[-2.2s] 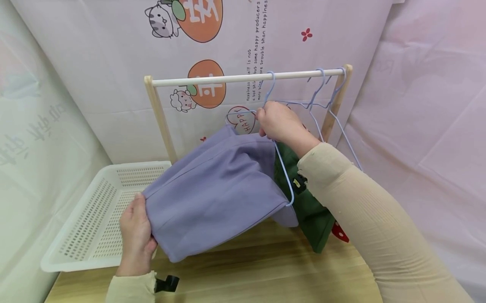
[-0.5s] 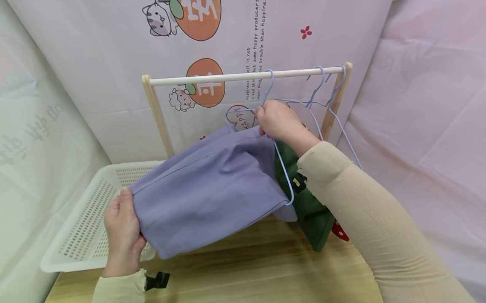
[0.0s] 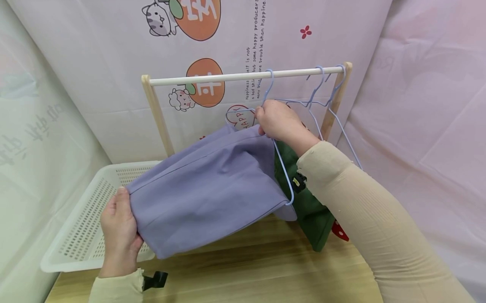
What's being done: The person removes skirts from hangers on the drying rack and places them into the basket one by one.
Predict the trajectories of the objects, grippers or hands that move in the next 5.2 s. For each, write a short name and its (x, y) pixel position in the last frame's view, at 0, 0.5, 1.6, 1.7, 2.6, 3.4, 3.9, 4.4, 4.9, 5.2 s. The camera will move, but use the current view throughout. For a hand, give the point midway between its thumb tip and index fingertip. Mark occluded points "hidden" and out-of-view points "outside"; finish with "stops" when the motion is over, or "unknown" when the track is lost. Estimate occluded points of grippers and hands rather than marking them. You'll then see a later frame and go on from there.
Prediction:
lavender skirt: (204, 191) (202, 191) (198, 191) (197, 191) (194, 191) (191, 191) (190, 192) (189, 193) (151, 217) (150, 217)
left hand: (134, 187) (130, 187) (123, 183) (121, 183) (113, 182) (106, 180) (102, 180) (98, 175) (101, 166) (108, 158)

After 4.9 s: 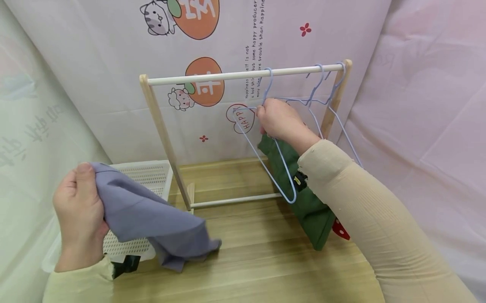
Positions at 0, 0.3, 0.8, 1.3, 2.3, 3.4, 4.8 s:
lavender skirt: (150, 217) (149, 218) (150, 216) (157, 218) (160, 226) (155, 229) (138, 202)
left hand: (99, 167) (107, 158) (124, 163) (136, 165) (144, 157) (160, 151) (128, 131)
right hand: (264, 113) (264, 113) (264, 113) (264, 113) (264, 113) (265, 113) (267, 124)

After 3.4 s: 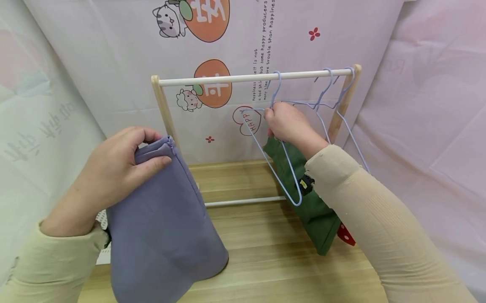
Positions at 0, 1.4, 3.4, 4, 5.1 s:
lavender skirt: (163, 227) (145, 201) (67, 164) (86, 153) (108, 164)
left hand: (170, 151) (139, 130) (20, 77) (29, 68) (71, 98)
right hand: (272, 116) (274, 126) stops

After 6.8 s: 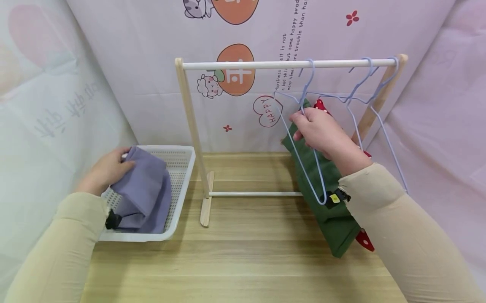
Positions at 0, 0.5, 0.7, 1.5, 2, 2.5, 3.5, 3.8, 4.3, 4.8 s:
lavender skirt: (141, 192) (145, 201) stops
light blue wire hanger: (305, 146) (304, 146) (303, 146) (302, 149) (294, 151) (274, 152) (248, 155) (245, 155) (247, 155) (254, 155)
left hand: (136, 154) (129, 184) (139, 194) (150, 199) (163, 200) (167, 204) (170, 208) (170, 209) (165, 213) (166, 217)
right hand: (297, 122) (296, 121) (296, 121) (296, 114) (286, 114) (271, 114) (245, 118) (241, 119) (242, 119) (245, 117)

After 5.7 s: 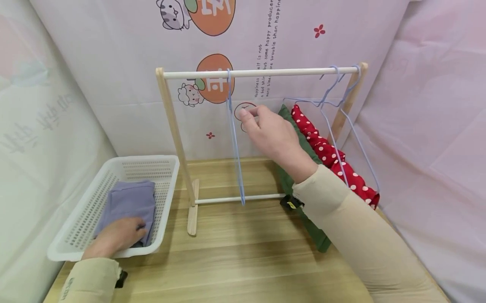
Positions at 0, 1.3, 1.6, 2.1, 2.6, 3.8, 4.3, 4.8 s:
light blue wire hanger: (334, 143) (334, 143) (334, 143) (336, 144) (336, 144) (322, 144) (320, 146) (312, 147)
dark green skirt: (296, 173) (296, 173) (296, 173) (308, 177) (308, 177) (300, 175) (298, 179) (294, 182)
right hand: (250, 112) (328, 93) (335, 96) (327, 109) (322, 117) (316, 113) (309, 115) (301, 115)

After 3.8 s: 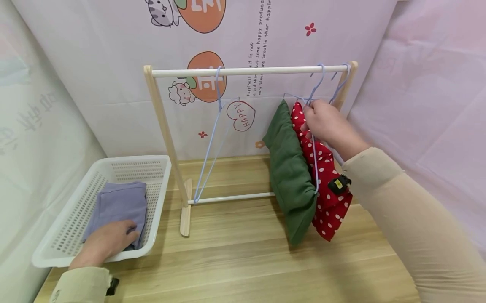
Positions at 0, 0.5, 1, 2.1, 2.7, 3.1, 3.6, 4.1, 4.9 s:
light blue wire hanger: (313, 143) (311, 145) (303, 146) (284, 147) (280, 147) (277, 148) (273, 148) stops
dark green skirt: (291, 174) (290, 178) (285, 182) (268, 185) (265, 185) (262, 186) (257, 187) stops
left hand: (143, 228) (142, 228) (142, 228) (141, 227) (140, 223) (143, 218) (155, 205) (174, 196) (200, 190)
right hand: (307, 112) (301, 113) (293, 114) (273, 116) (270, 116) (266, 116) (261, 116) stops

